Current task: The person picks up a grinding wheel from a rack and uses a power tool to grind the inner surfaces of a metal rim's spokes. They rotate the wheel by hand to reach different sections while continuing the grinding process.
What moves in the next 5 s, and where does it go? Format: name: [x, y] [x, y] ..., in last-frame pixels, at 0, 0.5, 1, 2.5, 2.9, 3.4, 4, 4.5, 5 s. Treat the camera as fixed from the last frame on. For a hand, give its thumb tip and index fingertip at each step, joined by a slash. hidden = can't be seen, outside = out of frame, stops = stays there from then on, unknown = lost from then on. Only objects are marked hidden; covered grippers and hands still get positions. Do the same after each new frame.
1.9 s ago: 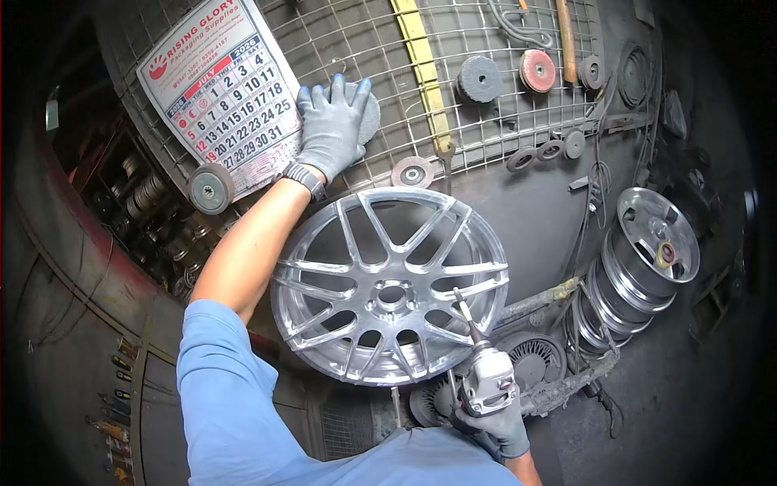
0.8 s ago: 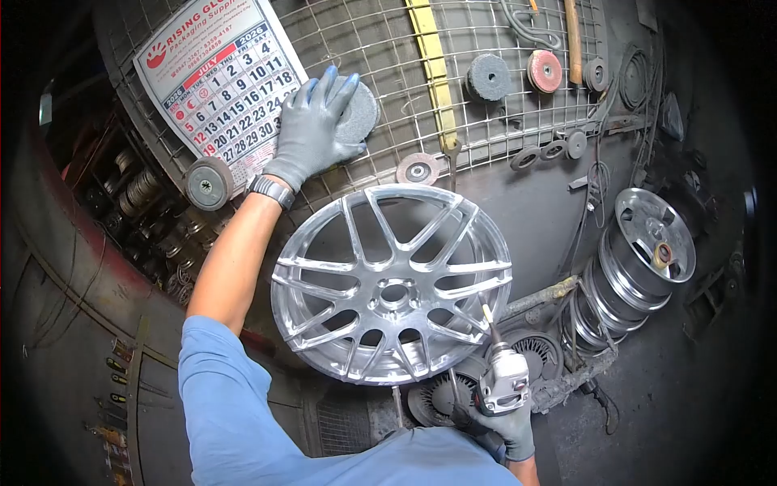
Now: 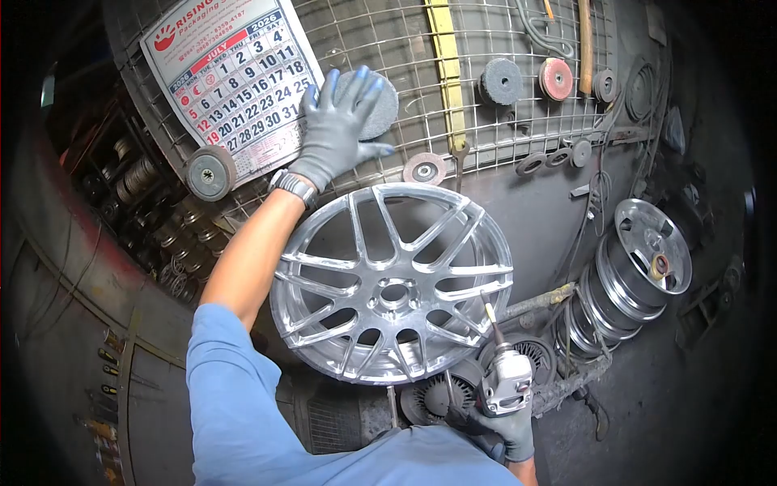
angle grinder with long sanding bit: [507, 377] [494, 374] [420, 336] [393, 327] [384, 332] [367, 304] [365, 301] [364, 297] [372, 303]
left hand: [385, 148]/[380, 81] [375, 265]/[369, 247] [413, 389]/[417, 326] [407, 362]/[400, 321] [396, 373]/[398, 336] [343, 301]/[366, 290] unknown
right hand: [471, 412]/[487, 383] [463, 411]/[478, 380] [407, 375]/[416, 333] [391, 352]/[408, 312] [385, 357]/[399, 309] [373, 328]/[387, 278] [379, 327]/[389, 281] [381, 317]/[387, 282] [383, 325]/[393, 295]

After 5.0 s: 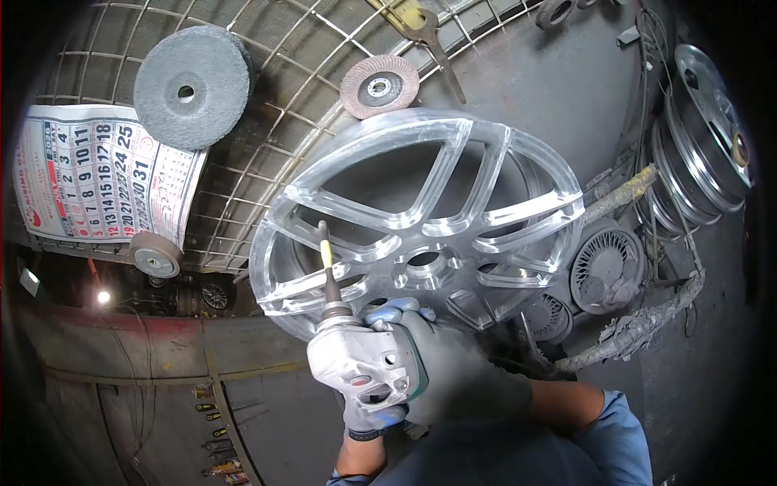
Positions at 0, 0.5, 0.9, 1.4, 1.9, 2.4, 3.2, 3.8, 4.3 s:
angle grinder with long sanding bit: [361, 361] [356, 365] [345, 369] [339, 370] [344, 373] [330, 364] [365, 361] [354, 368] [331, 365]
right hand: [383, 385]/[389, 332] [388, 377]/[388, 339] [377, 381]/[371, 324] [367, 380]/[368, 328] [372, 398]/[377, 344] [352, 393]/[361, 323] [396, 377]/[395, 335] [382, 384]/[384, 333] [365, 380]/[367, 325]

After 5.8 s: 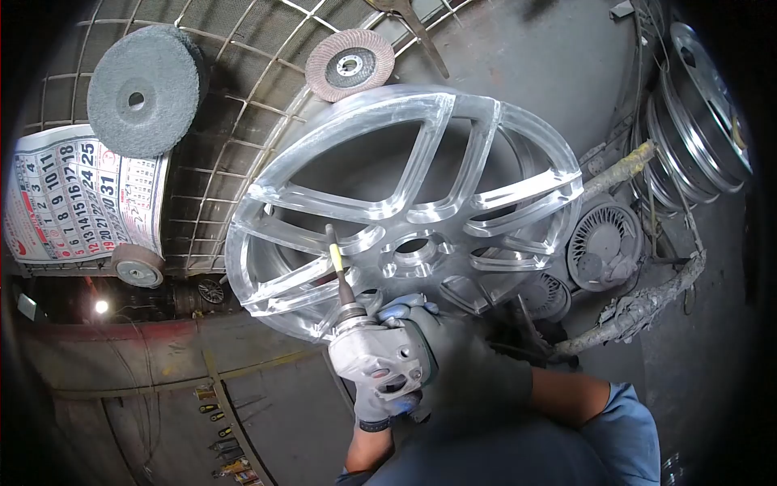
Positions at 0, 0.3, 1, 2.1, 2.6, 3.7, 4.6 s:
angle grinder with long sanding bit: [374, 352] [395, 343] [361, 365] [391, 349] [391, 348] [404, 338] [394, 335]
left hand: [362, 361]/[380, 325] [393, 345]/[405, 317] [359, 344]/[380, 326] [409, 341]/[416, 316] [386, 355]/[404, 330] [400, 350]/[414, 323] [410, 353]/[404, 322]
right hand: [405, 370]/[400, 332] [415, 378]/[407, 318] [402, 371]/[390, 331] [416, 379]/[413, 323] [413, 382]/[412, 318] [415, 379]/[421, 311] [405, 388]/[410, 314]

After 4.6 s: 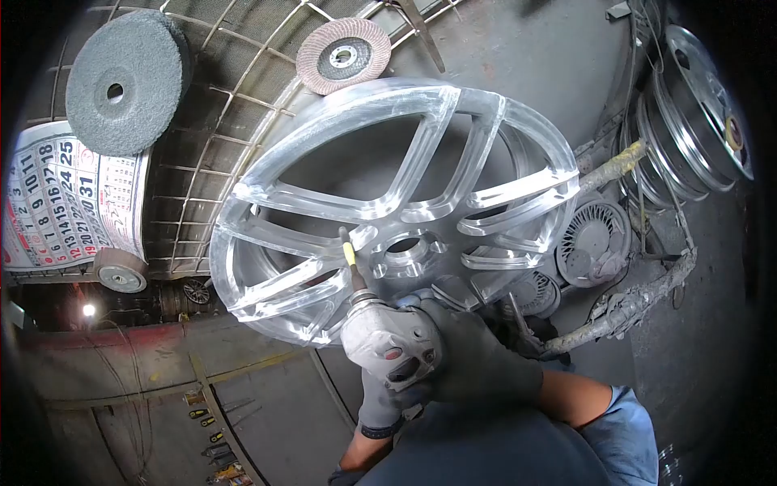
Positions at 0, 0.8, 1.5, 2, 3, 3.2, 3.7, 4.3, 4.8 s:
angle grinder with long sanding bit: [388, 339] [390, 349] [338, 383] [356, 372] [384, 354] [382, 355] [323, 385] [331, 374] [361, 364]
left hand: [405, 357]/[397, 324] [388, 358]/[398, 330] unknown
right hand: [403, 394]/[405, 317] [407, 389]/[411, 322] [373, 387]/[362, 339] [385, 385]/[373, 346] [411, 384]/[397, 336] [408, 386]/[400, 330] [367, 390]/[350, 344] [366, 387]/[361, 339] [394, 385]/[390, 336]

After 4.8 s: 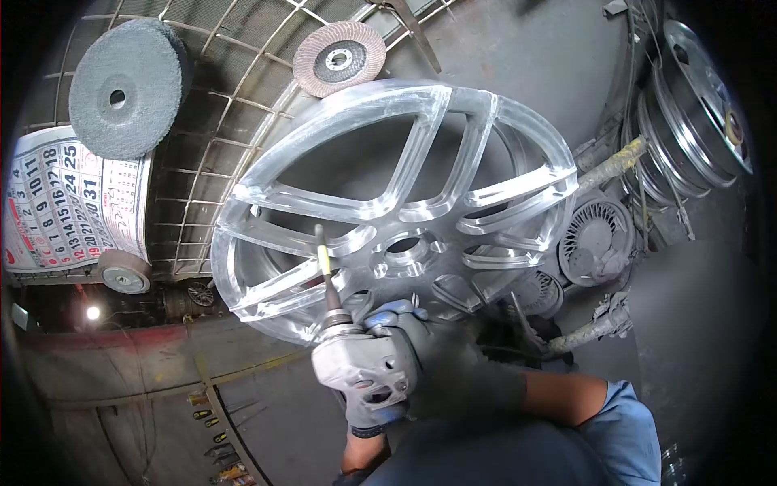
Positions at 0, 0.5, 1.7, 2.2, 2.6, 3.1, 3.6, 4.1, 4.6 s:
angle grinder with long sanding bit: [361, 362] [383, 347] [369, 362] [323, 383] [387, 347] [383, 347] [373, 354] [335, 380] [398, 342]
right hand: [393, 383]/[389, 334] [407, 392]/[405, 321] [393, 384]/[394, 338] [358, 387]/[353, 342] [410, 382]/[408, 317] [401, 390]/[401, 325] [393, 388]/[394, 325] [356, 401]/[352, 341] [408, 386]/[407, 314]

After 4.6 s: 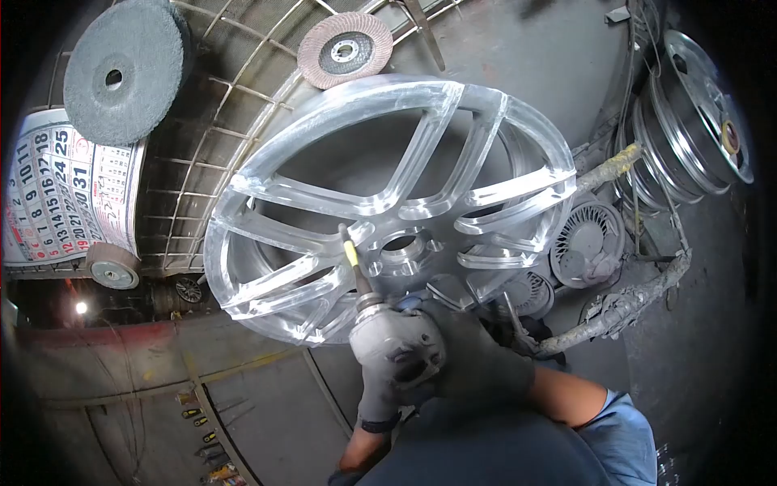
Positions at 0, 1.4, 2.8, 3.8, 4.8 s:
angle grinder with long sanding bit: [395, 341] [387, 346] [320, 373] [367, 356] [350, 364]
left hand: [425, 375]/[406, 334] [384, 346]/[400, 326] [294, 353]/[309, 311] [367, 352]/[374, 321] [334, 355]/[354, 320]
right hand: [406, 386]/[405, 313] [399, 398]/[412, 322] [358, 416]/[340, 336] [392, 409]/[386, 326] [380, 410]/[358, 323]

